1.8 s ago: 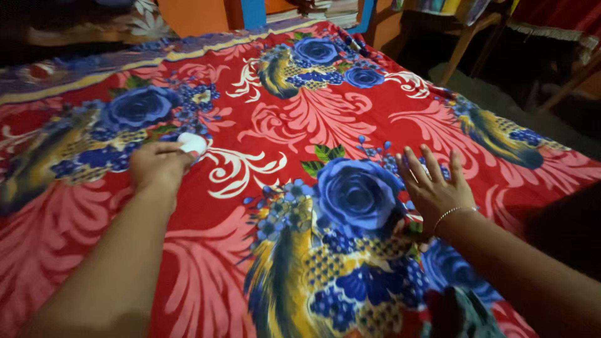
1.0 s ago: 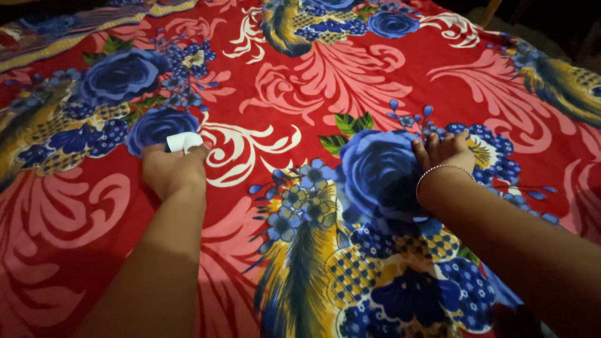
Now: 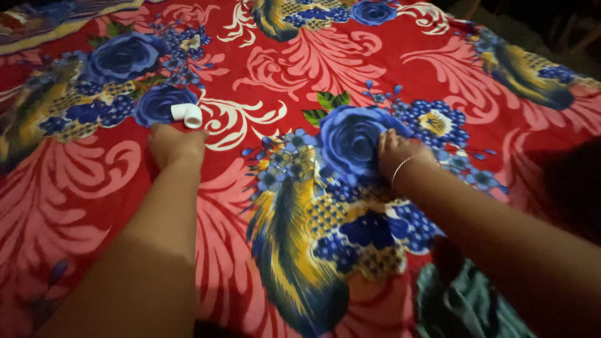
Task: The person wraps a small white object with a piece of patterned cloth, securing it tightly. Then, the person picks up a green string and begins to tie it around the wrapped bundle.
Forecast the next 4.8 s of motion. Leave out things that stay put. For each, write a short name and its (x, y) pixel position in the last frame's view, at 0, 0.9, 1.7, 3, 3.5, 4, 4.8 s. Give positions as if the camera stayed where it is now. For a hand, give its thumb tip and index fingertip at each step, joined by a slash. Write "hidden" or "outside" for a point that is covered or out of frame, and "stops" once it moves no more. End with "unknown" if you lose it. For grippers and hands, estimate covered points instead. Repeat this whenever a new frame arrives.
coiled green string: hidden outside outside outside outside outside (354, 206)
teal patterned cloth: (465, 302) (465, 302) (465, 302) (465, 302) (465, 302) (465, 302) (473, 320)
left hand: (205, 134)/(165, 131) (416, 252)/(446, 171) (536, 171)/(586, 105) (525, 173)/(566, 98) (508, 173)/(549, 102) (517, 173)/(518, 80) (357, 202)/(353, 202)
right hand: (390, 173)/(384, 133) outside outside outside outside outside outside/(411, 308)

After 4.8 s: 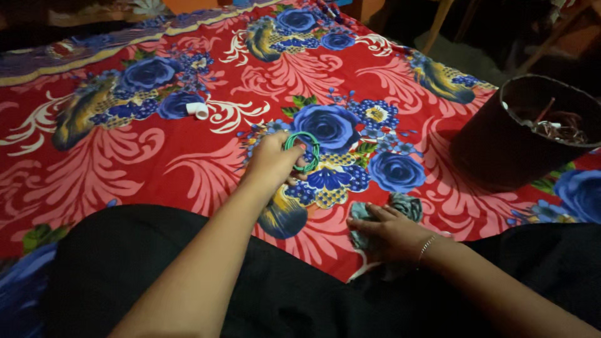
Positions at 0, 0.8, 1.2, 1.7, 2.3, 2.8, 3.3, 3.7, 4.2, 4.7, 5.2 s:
coiled green string: (302, 151) (322, 160) (349, 166) (352, 171) (357, 176) (363, 180) (369, 178) (373, 178) (367, 177) (374, 187) (376, 183)
teal patterned cloth: (385, 225) (494, 211) stops
left hand: (303, 146)/(302, 149) (323, 151)/(323, 153) (350, 160)/(349, 158) (346, 152)/(352, 162) (343, 159)/(354, 169) (345, 169)/(356, 174) (360, 174)/(349, 177) (364, 180)/(359, 183) (362, 179)/(346, 175) (360, 195)/(351, 203) (359, 180)/(360, 190)
right hand: (370, 258)/(348, 225) (422, 171)/(420, 168) (364, 170)/(355, 169) (368, 163)/(358, 164) (371, 163)/(360, 167) (373, 164)/(362, 169) (373, 166)/(370, 172) (374, 164)/(373, 169) (368, 167)/(364, 171) (362, 175)/(360, 178) (382, 157)/(373, 160)

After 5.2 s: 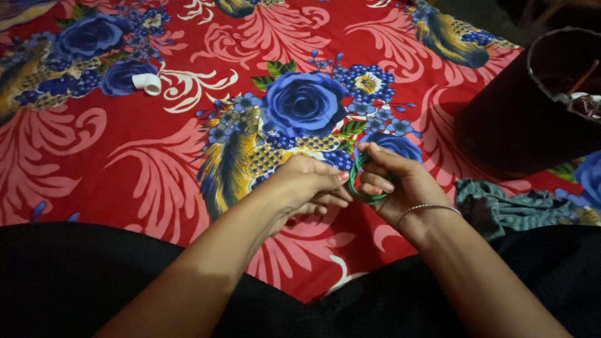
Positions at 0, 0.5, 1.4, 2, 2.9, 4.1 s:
coiled green string: (366, 178) (368, 176) (374, 177) (363, 167) (372, 174) (376, 171)
left hand: (346, 174)/(347, 187) (343, 173)/(342, 187) (357, 186)/(354, 166) (329, 149)/(336, 171) (342, 176)/(350, 192) (358, 187)/(361, 202)
right hand: (375, 145)/(363, 148) (380, 140)/(360, 145) (385, 148)/(367, 148) (382, 135)/(367, 138) (381, 140)/(367, 147) (398, 137)/(381, 138)

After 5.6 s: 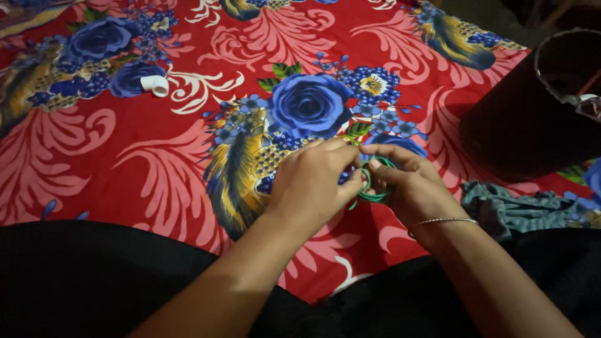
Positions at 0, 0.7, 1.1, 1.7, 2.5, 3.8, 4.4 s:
coiled green string: (375, 180) (365, 193) (370, 180) (369, 188) (386, 178) (384, 171) (401, 180)
left hand: (361, 175)/(356, 161) (367, 179)/(348, 185) (360, 155)/(353, 166) (366, 190)/(352, 176) (353, 168)/(361, 164) (355, 177)/(369, 185) (373, 190)/(392, 199)
right hand: (374, 162)/(362, 152) (361, 173)/(349, 174) (368, 160)/(357, 164) (359, 170)/(351, 175) (389, 155)/(379, 153) (399, 146)/(391, 139) (419, 147)/(411, 139)

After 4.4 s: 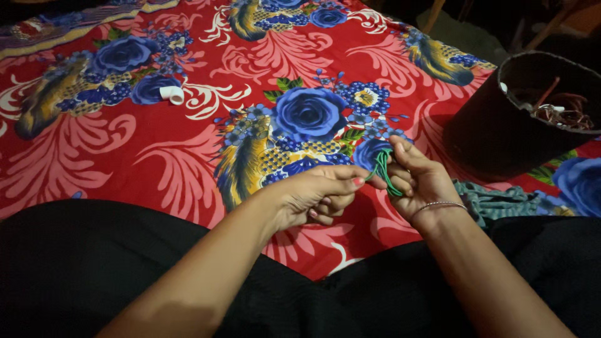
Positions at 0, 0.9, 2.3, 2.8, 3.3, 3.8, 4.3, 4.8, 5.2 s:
coiled green string: (385, 173) (375, 178) (361, 172) (362, 173) (362, 178) (361, 179) (363, 182) (359, 182) (357, 188)
left hand: (360, 179)/(376, 187) (365, 180)/(354, 195) (353, 167)/(345, 161) (354, 168)/(346, 156) (354, 169)/(353, 157) (352, 173)/(350, 159) (354, 172)/(353, 162) (351, 168)/(350, 163) (346, 172)/(349, 173)
right hand: (400, 146)/(394, 139) (387, 152)/(381, 148) (362, 158)/(354, 149) (363, 163)/(361, 148) (362, 164)/(363, 155) (365, 167)/(368, 157) (364, 168)/(369, 160) (361, 168)/(364, 157) (355, 182)/(362, 166)

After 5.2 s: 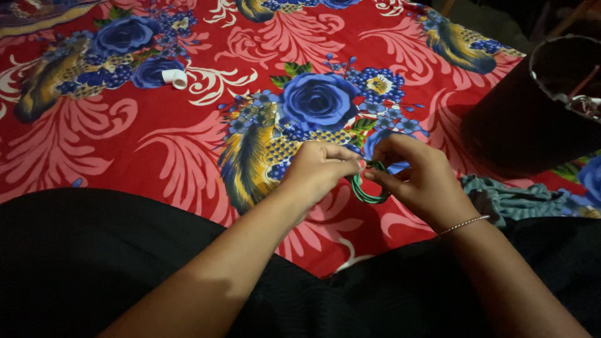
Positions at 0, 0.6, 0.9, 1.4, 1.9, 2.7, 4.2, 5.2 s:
coiled green string: (370, 182) (366, 190) (367, 185) (368, 187) (364, 181) (375, 184) (410, 165) (424, 174)
left hand: (359, 165)/(362, 166) (357, 169)/(362, 171) (358, 166)/(358, 173) (353, 163)/(345, 181) (344, 169)/(342, 178) (350, 164)/(351, 174) (342, 171)/(340, 185) (368, 190)/(361, 182)
right hand: (368, 175)/(377, 158) (371, 176)/(378, 168) (368, 168)/(382, 166) (364, 180)/(371, 175) (368, 168)/(367, 155) (381, 161)/(375, 160) (425, 154)/(425, 150) (437, 166)/(434, 161)

